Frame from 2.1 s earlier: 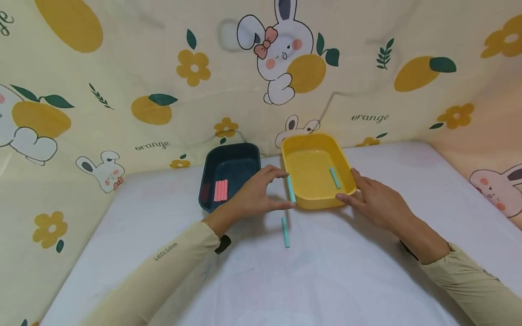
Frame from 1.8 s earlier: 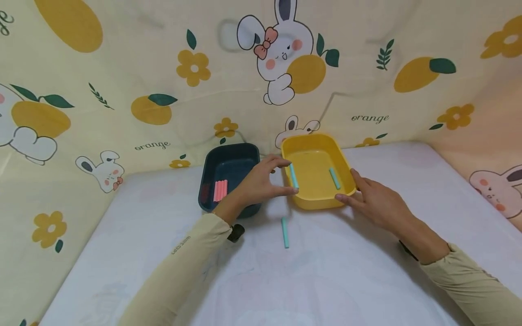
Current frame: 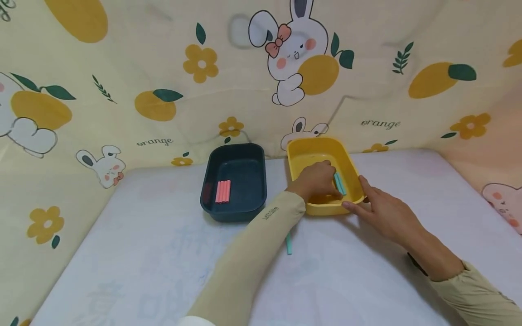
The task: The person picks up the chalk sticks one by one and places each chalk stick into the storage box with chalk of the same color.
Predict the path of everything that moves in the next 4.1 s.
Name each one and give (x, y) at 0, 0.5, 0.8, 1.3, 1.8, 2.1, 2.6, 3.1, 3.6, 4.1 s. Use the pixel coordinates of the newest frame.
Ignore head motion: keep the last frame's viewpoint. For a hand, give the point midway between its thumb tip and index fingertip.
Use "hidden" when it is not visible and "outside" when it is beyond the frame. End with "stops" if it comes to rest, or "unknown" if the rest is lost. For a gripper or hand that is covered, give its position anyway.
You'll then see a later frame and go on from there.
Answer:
teal chalk stick: (289, 242) (289, 242) (289, 242) (289, 242) (289, 242) (289, 242) (288, 238) (288, 239) (292, 233) (297, 218)
left hand: (341, 191) (342, 190) (344, 180) (333, 182) (303, 231) (297, 235) (294, 238) (293, 240) (298, 233) (303, 219)

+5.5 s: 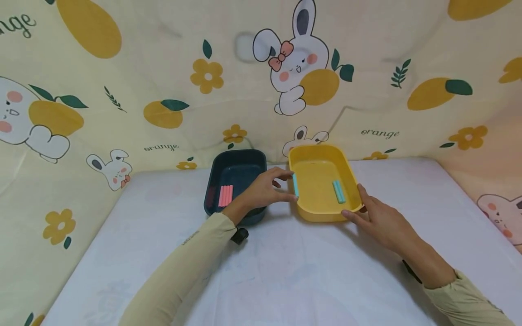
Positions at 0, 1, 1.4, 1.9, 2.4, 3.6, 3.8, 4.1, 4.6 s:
teal chalk stick: (295, 186) (323, 175) (336, 171) (335, 184) (334, 191) stops
left hand: (301, 185) (328, 177) (341, 172) (340, 183) (340, 191) (338, 182) (325, 187) (290, 192) (242, 205)

